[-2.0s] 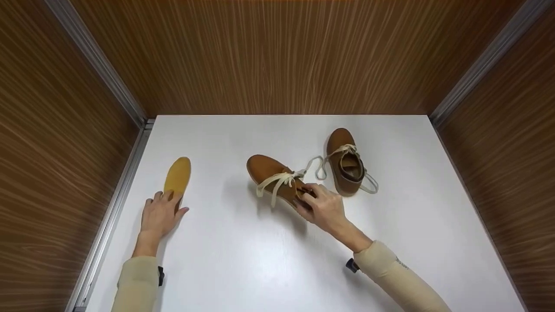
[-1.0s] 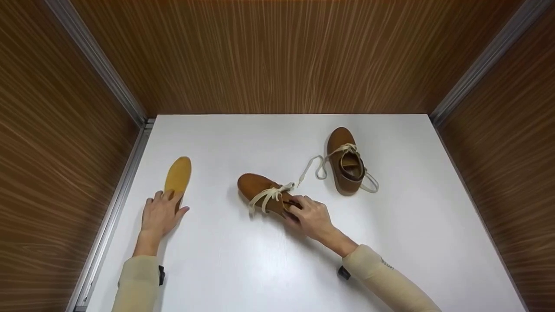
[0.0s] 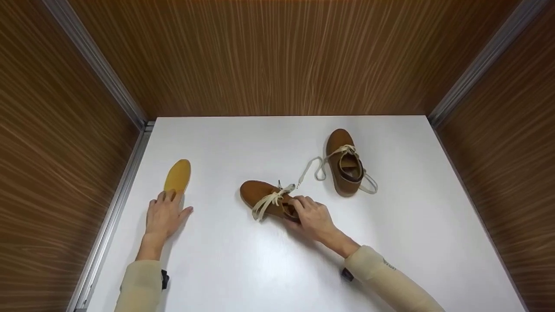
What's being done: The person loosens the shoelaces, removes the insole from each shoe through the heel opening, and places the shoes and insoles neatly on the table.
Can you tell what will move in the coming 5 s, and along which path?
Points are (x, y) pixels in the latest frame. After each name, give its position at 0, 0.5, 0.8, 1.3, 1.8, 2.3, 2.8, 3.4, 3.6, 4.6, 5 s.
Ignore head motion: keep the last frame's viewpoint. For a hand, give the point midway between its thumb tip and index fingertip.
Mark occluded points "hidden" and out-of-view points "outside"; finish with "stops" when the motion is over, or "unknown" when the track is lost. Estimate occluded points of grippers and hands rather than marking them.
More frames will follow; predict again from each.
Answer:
left hand: (192, 197) (221, 197) (240, 197) (260, 198) (270, 200) (270, 200) (271, 198) (275, 200) stops
right hand: (292, 209) (293, 207) (298, 207) (308, 212) (309, 214) (308, 216) (307, 219) (306, 222) (305, 222) (306, 218) (307, 216)

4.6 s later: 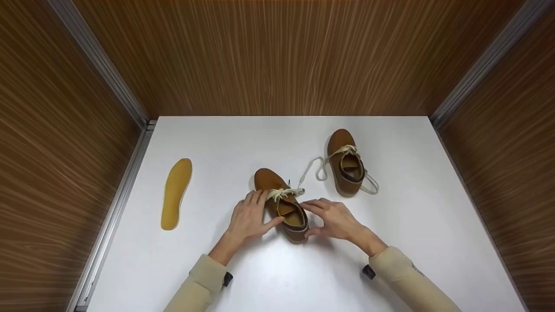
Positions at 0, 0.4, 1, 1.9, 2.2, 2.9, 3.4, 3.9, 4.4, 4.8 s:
left hand: (279, 202) (280, 200) (280, 199) (278, 194) (278, 193) (277, 190) (278, 189) (273, 183) (266, 179) (268, 182)
right hand: (307, 218) (307, 216) (306, 217) (301, 218) (298, 218) (295, 216) (297, 214) (303, 199) (302, 185) (299, 186)

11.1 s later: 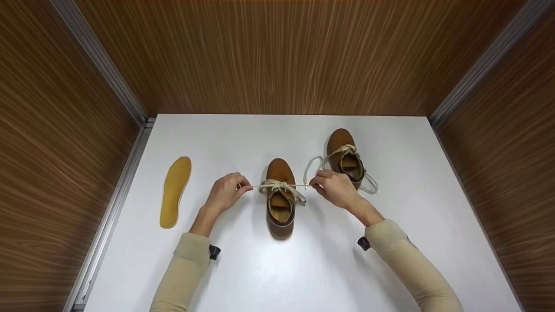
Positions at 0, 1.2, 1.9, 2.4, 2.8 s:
right hand: (316, 184) (327, 184) (335, 184) (340, 184) (342, 185)

